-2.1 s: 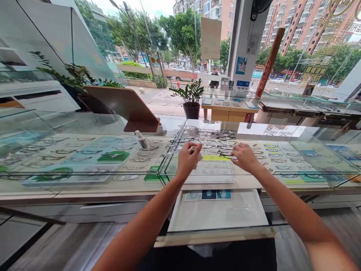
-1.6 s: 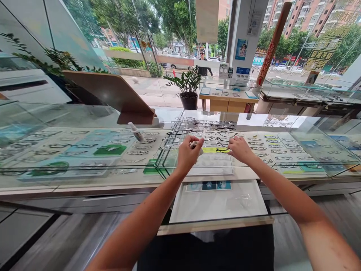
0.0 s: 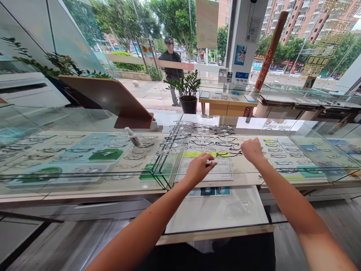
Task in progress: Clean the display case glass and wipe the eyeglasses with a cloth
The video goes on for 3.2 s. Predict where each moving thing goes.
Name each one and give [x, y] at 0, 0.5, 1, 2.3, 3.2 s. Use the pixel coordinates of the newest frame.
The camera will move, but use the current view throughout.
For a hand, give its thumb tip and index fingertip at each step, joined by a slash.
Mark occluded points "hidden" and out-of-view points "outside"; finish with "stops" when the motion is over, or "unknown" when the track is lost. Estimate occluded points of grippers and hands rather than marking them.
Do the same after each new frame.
beige cleaning cloth: [209, 163] [209, 163] [207, 171] [203, 166] [202, 165]
dark thin-framed eyeglasses: [231, 146] [235, 145] [217, 159] [215, 159] [214, 157]
left hand: [215, 162]/[213, 161] [217, 161]/[215, 163] [216, 154]/[215, 163] stops
right hand: [247, 148]/[244, 153] [244, 145]/[242, 148] [220, 160]/[215, 161] [230, 141]/[229, 143] [238, 132]/[239, 136]

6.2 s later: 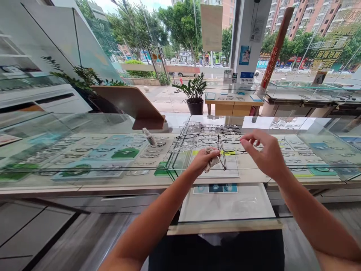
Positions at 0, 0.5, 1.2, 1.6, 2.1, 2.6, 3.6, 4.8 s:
beige cleaning cloth: [210, 160] [210, 159] [208, 152] [208, 150] [211, 143] [219, 149] [216, 157] [191, 161]
dark thin-framed eyeglasses: [222, 152] [222, 155] [231, 156] [235, 156] [236, 154] [235, 146] [229, 148] [256, 139]
left hand: [221, 151]/[217, 154] [221, 153]/[217, 154] [217, 153]/[215, 154] [214, 154]/[213, 156] [214, 144]/[212, 146] [229, 148]/[224, 152] [222, 145]/[218, 149] [159, 137]/[148, 134]

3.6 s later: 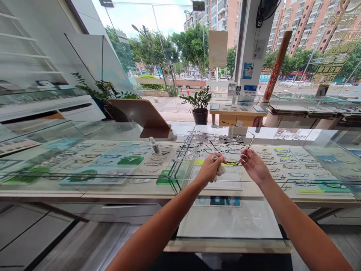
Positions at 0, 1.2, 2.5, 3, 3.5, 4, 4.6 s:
beige cleaning cloth: [218, 168] [193, 171] stops
dark thin-framed eyeglasses: [232, 159] [259, 150] [230, 160] [237, 156] [241, 154] stops
small white spray bottle: [155, 145] [155, 144] [218, 153] [221, 157] [206, 146] [178, 150] [151, 155]
left hand: [225, 155]/[221, 159] [164, 145]/[154, 142] [223, 149]/[219, 159] [228, 155]/[220, 163] [207, 146]/[206, 153] unknown
right hand: [248, 150]/[247, 150] [259, 145]/[260, 145] [227, 160]/[227, 164] [237, 153]/[236, 156] [240, 149]/[238, 153] [241, 148]/[240, 151] [239, 149]/[237, 152]

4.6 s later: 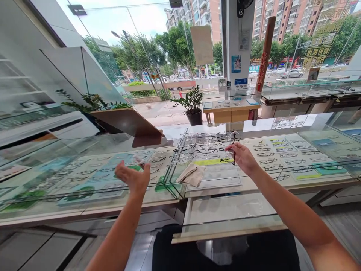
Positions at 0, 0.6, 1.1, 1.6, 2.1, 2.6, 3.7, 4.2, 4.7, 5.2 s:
beige cleaning cloth: [191, 175] [194, 178] [207, 157] [222, 160] [220, 165] [221, 169] [212, 131] [218, 138] [215, 138] [221, 169]
dark thin-framed eyeglasses: [232, 149] [231, 150] [234, 148] [236, 149] [232, 151] [232, 152] [225, 116] [227, 117] [224, 122] [232, 150]
left hand: [148, 163]/[126, 159] [193, 169]/[190, 171] [205, 145]/[202, 147] [223, 153]/[217, 158] [225, 155]/[222, 155] [230, 156]/[223, 157] [224, 121]/[225, 121] [228, 131]/[229, 132] [226, 122]/[226, 125] [229, 160]/[227, 165]
right hand: [232, 145]/[230, 148] [229, 147]/[229, 150] [234, 144]/[231, 146] [234, 144]/[230, 146] [231, 148]/[230, 151] [230, 150]/[230, 152] [222, 112]/[221, 117] [225, 111]/[226, 119] [222, 119]/[223, 125] [229, 149]/[228, 152]

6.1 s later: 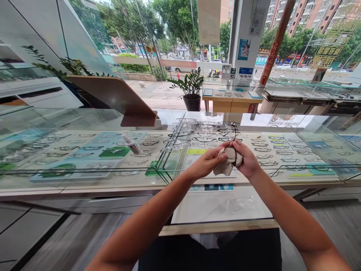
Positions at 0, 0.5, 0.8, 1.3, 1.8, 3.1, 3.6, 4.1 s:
beige cleaning cloth: [226, 161] [224, 160] [224, 161] [216, 153] [218, 152] [219, 152] [215, 156] [218, 155]
dark thin-framed eyeglasses: [234, 145] [232, 144] [231, 146] [234, 145] [226, 151] [226, 152] stops
left hand: [230, 155]/[230, 159] [233, 156]/[227, 158] [229, 148]/[225, 159] [212, 134]/[217, 145] [213, 137]/[222, 143] [224, 148]/[224, 146] [223, 143]/[218, 152] [216, 138]/[218, 147]
right hand: [233, 142]/[233, 146] [229, 144]/[229, 149] [230, 145]/[228, 146] [234, 143]/[232, 148] [225, 151]/[225, 153] [225, 152]/[224, 153] [221, 155]/[220, 156] [221, 154]/[222, 157]

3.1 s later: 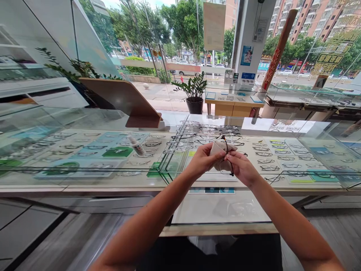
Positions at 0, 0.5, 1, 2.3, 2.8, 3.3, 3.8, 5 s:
beige cleaning cloth: [221, 155] [217, 159] [220, 159] [215, 161] [220, 157] [216, 160] [217, 161] hidden
dark thin-framed eyeglasses: [228, 155] [225, 156] [226, 157] [223, 161] [229, 157] [224, 161] [225, 160] [230, 153]
left hand: [227, 152]/[226, 150] [225, 147]/[220, 155] [219, 142]/[220, 150] [222, 142]/[216, 153] [225, 154]/[224, 150] [222, 142]/[217, 154] [227, 151]/[218, 152] unknown
right hand: [227, 156]/[226, 156] [223, 159]/[222, 160] [223, 157]/[223, 160] [221, 161]/[219, 162] [228, 156]/[227, 160] [223, 160]/[221, 163] [224, 158]/[222, 162] [231, 150]/[229, 154]

